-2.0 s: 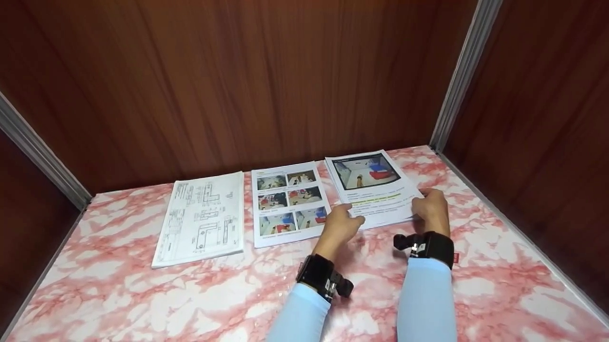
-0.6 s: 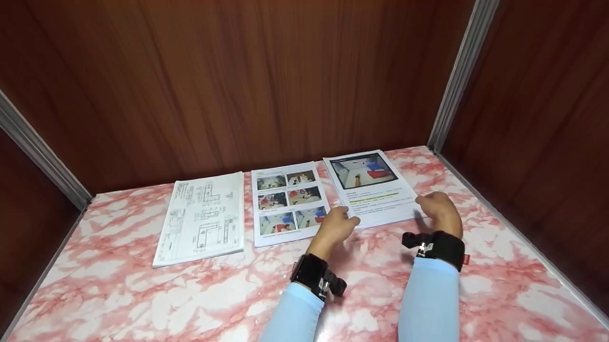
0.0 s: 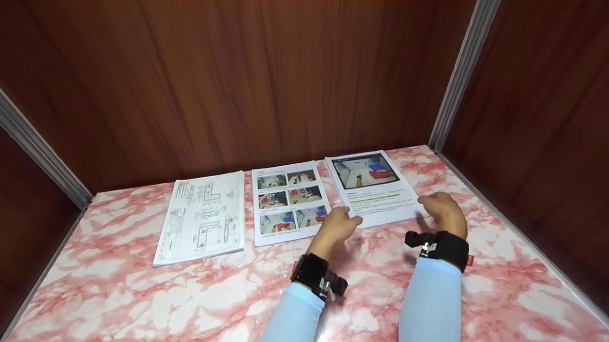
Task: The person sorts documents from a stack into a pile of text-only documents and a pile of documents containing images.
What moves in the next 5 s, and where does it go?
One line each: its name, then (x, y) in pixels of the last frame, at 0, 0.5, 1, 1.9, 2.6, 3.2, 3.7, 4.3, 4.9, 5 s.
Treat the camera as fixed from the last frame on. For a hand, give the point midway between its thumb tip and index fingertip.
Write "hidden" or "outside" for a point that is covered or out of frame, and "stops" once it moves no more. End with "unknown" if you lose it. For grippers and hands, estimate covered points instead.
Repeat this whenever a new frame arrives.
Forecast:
sheet with six color photos: (290, 201) (290, 201) (290, 201) (292, 201) (293, 198) (294, 200) (297, 195) (306, 180) (343, 154) (341, 152)
left hand: (359, 210) (356, 186) (280, 170) (267, 205) (272, 195) (270, 208) (272, 204) (280, 194) (317, 181) (321, 182)
right hand: (428, 196) (410, 163) (357, 159) (327, 202) (329, 193) (333, 207) (340, 202) (353, 190) (394, 169) (398, 169)

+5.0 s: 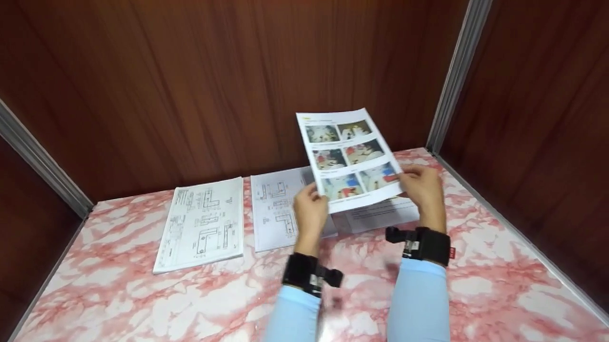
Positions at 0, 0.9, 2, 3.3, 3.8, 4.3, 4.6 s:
sheet with six color photos: (346, 157) (372, 176) (370, 188) stops
left hand: (329, 188) (360, 207) (360, 212) (357, 211) (353, 201) (345, 186) (325, 175)
right hand: (404, 169) (426, 185) (428, 188) (426, 194) (429, 187) (408, 163) (384, 151)

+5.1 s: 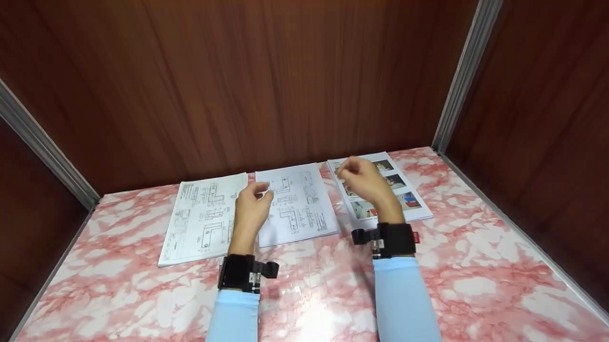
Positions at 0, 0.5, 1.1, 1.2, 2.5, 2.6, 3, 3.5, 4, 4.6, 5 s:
technical drawing sheet: (294, 203) (294, 203) (294, 203) (295, 203) (293, 196) (293, 196) (293, 193) (295, 191) (296, 198) (282, 187) (252, 185)

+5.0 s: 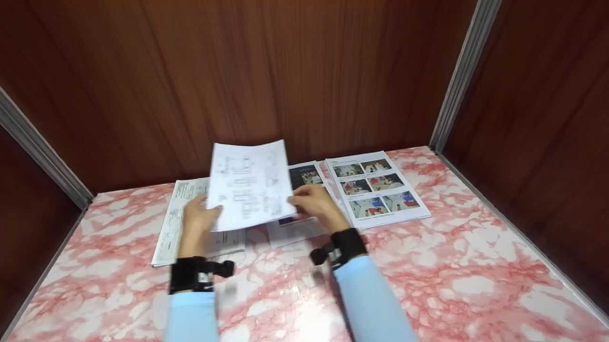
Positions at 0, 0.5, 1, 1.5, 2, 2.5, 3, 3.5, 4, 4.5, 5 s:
technical drawing sheet: (249, 183) (202, 196) (204, 211) stops
left hand: (220, 199) (171, 212) (173, 220) (173, 228) (168, 236) (170, 235) (167, 224) (228, 196) (273, 206) stops
right hand: (292, 197) (248, 213) (243, 223) (246, 226) (250, 231) (251, 232) (252, 222) (313, 197) (326, 205) (329, 203) (320, 198)

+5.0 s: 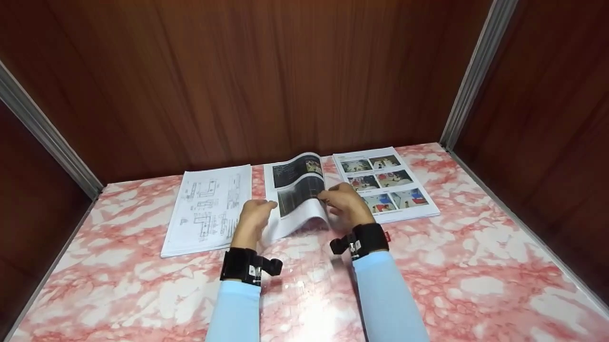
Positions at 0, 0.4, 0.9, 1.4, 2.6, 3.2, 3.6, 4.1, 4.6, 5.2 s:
sheet with two dark screenshots: (299, 190) (293, 186) (288, 181) (292, 175) (309, 157) (363, 161) (382, 169) (384, 176) (383, 180) (383, 182)
left hand: (277, 201) (278, 201) (283, 197) (295, 185) (280, 182) (338, 189) (356, 195) (363, 198) stops
right hand: (327, 193) (318, 193) (306, 190) (298, 191) (349, 173) (407, 173) (425, 180) (425, 184) (427, 186) (436, 186)

